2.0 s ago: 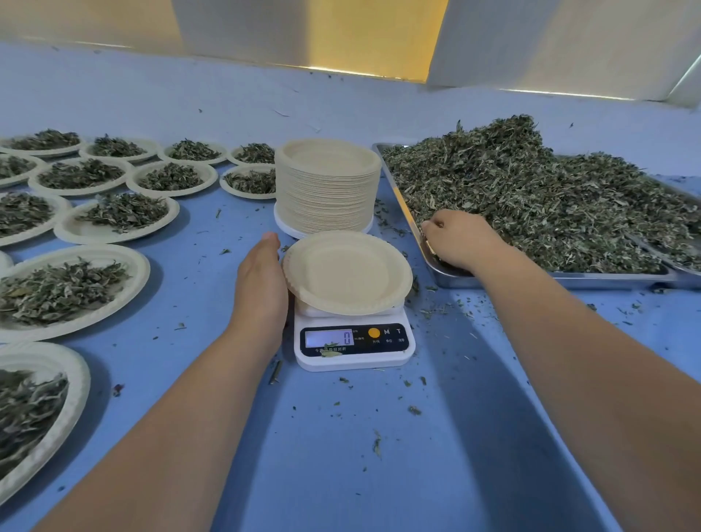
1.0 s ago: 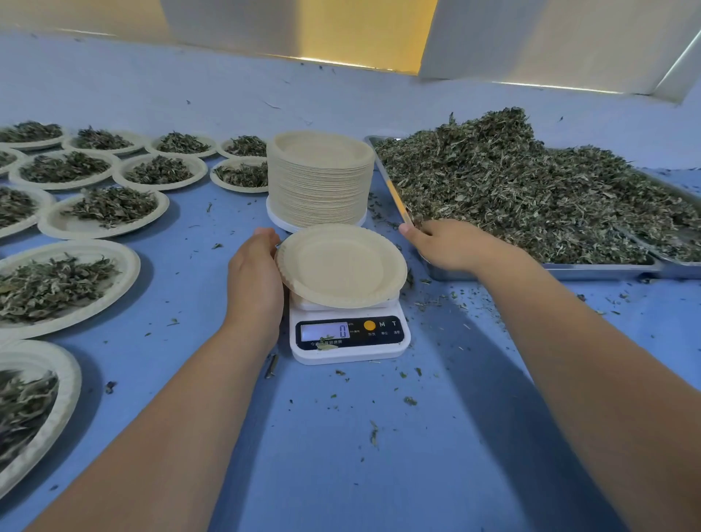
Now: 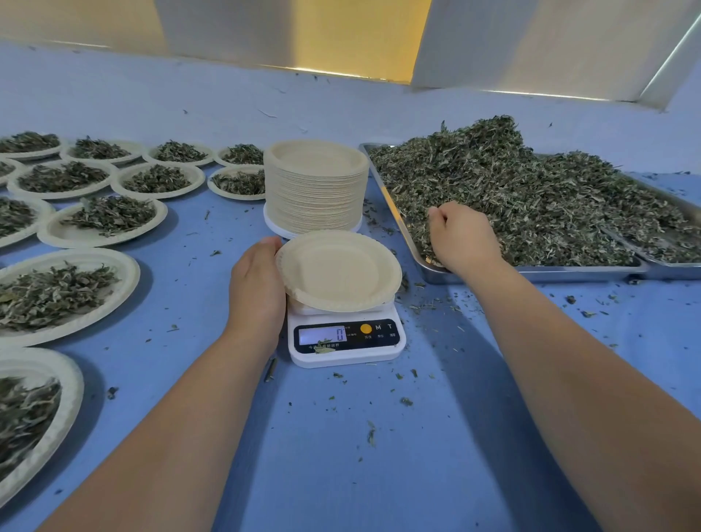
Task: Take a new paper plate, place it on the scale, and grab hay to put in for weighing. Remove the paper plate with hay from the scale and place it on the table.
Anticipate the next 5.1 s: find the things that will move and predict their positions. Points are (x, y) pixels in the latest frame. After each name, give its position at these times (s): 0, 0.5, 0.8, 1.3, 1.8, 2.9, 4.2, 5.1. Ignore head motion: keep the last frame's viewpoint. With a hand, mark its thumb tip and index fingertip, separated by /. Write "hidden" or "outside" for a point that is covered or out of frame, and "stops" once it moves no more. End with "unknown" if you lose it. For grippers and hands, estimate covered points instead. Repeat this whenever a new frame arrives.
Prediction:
beige paper plate: (338, 271) (338, 271) (338, 271) (338, 271) (338, 271) (326, 262) (13, 226) (20, 237)
handful of dried green hay: (435, 233) (387, 203) (325, 266) (343, 268) (343, 268) (325, 259) (14, 225) (24, 237)
left hand: (274, 245)/(290, 259) (272, 247)/(294, 256) (276, 246)/(296, 253) (281, 244)/(300, 257) (281, 245)/(303, 252) (263, 239)/(279, 232) outside (196, 199)/(206, 182)
right hand: (434, 208)/(442, 235) (393, 166)/(398, 198) (324, 232)/(338, 251) (411, 227)/(415, 247) (416, 233)/(416, 246) (381, 244)/(371, 242) (83, 226)/(83, 224) (231, 186)/(234, 207)

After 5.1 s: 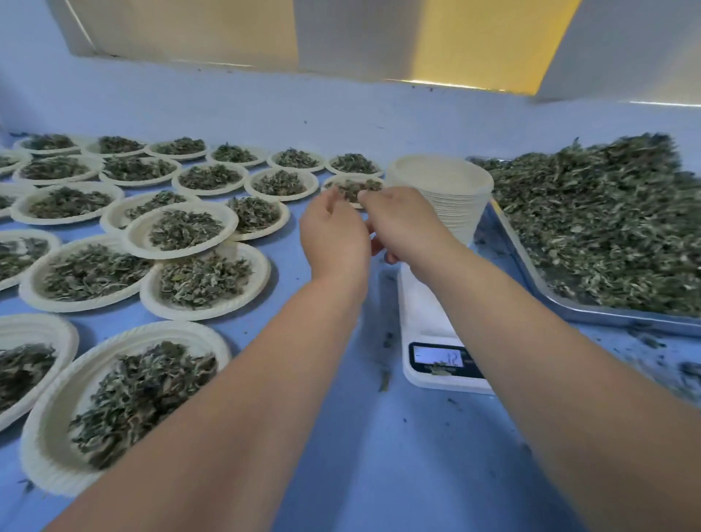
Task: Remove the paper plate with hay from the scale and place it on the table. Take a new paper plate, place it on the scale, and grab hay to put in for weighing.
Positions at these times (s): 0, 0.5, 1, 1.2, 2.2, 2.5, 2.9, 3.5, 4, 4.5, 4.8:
beige paper plate: (440, 176) (440, 176) (440, 176) (440, 176) (440, 176) (440, 176) (439, 176) (447, 172) (489, 227) (453, 294) (454, 296)
left hand: (333, 209)/(339, 194) (473, 177)/(468, 162) (446, 188)/(440, 192) (449, 188)/(446, 191) (462, 185)/(456, 194) (462, 181)/(455, 192) (465, 184)/(455, 191) (449, 183)/(464, 172) (414, 224)/(437, 216) (389, 275)/(406, 257) (367, 275)/(382, 252)
right hand: (365, 200)/(367, 220) (528, 237)/(514, 257) (552, 266)/(549, 276) (554, 267)/(549, 277) (552, 269)/(545, 281) (552, 269)/(545, 281) (552, 269)/(546, 281) (548, 270)/(544, 280) (584, 227)/(548, 237) (512, 275)/(504, 299) (562, 244)/(564, 277)

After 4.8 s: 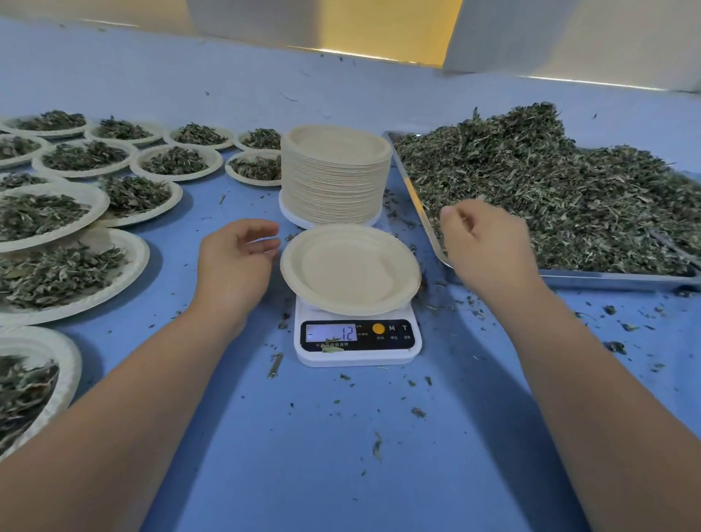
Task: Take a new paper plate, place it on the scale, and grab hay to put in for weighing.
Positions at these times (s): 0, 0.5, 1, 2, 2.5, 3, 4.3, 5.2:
handful of dried green hay: hidden hidden hidden (451, 233) (355, 219) (341, 263) stops
left hand: (264, 254)/(275, 228) (269, 234)/(288, 223) (267, 237)/(287, 227) (272, 237)/(289, 230) (273, 234)/(292, 228) (282, 232)/(299, 227) (276, 236)/(294, 230) (277, 237)/(296, 230)
right hand: (450, 207)/(456, 241) (442, 233)/(462, 258) (440, 225)/(455, 248) (450, 218)/(466, 246) (345, 184)/(354, 210) (407, 203)/(409, 220) (441, 228)/(456, 253) (435, 229)/(457, 264)

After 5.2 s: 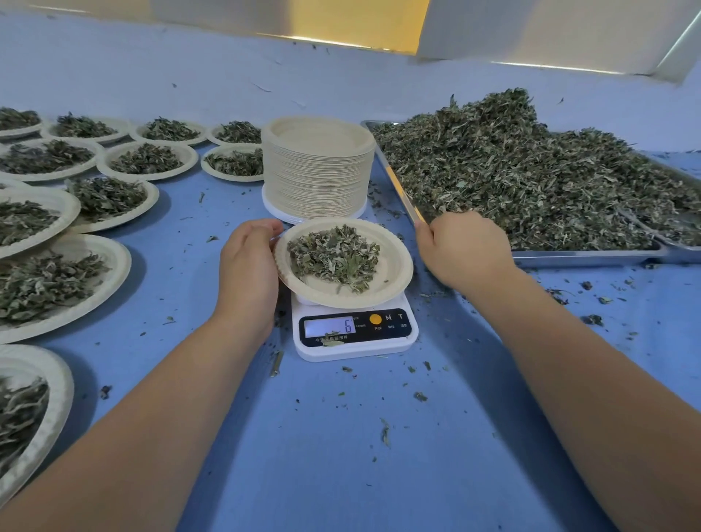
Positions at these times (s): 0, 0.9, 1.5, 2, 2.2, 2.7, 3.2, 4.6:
beige paper plate: (344, 262) (344, 262) (344, 262) (344, 262) (344, 262) (345, 261) (277, 248) outside
handful of dried green hay: (334, 257) (334, 257) (334, 257) (334, 257) (334, 257) (334, 255) (267, 242) outside
pinch of dried green hay: hidden (348, 222) (354, 236) (354, 236) (354, 236) (353, 234) (290, 220) hidden
left hand: (266, 234)/(286, 225) (268, 232)/(284, 226) (272, 229)/(288, 226) (276, 230)/(291, 224) (280, 229)/(294, 222) (284, 225)/(297, 218) (201, 228)/(217, 205) outside
right hand: (422, 218)/(445, 250) (337, 186)/(329, 202) (404, 229)/(396, 221) (401, 233)/(396, 239) (398, 236)/(395, 237) (388, 231)/(402, 226) (310, 230)/(332, 240) outside

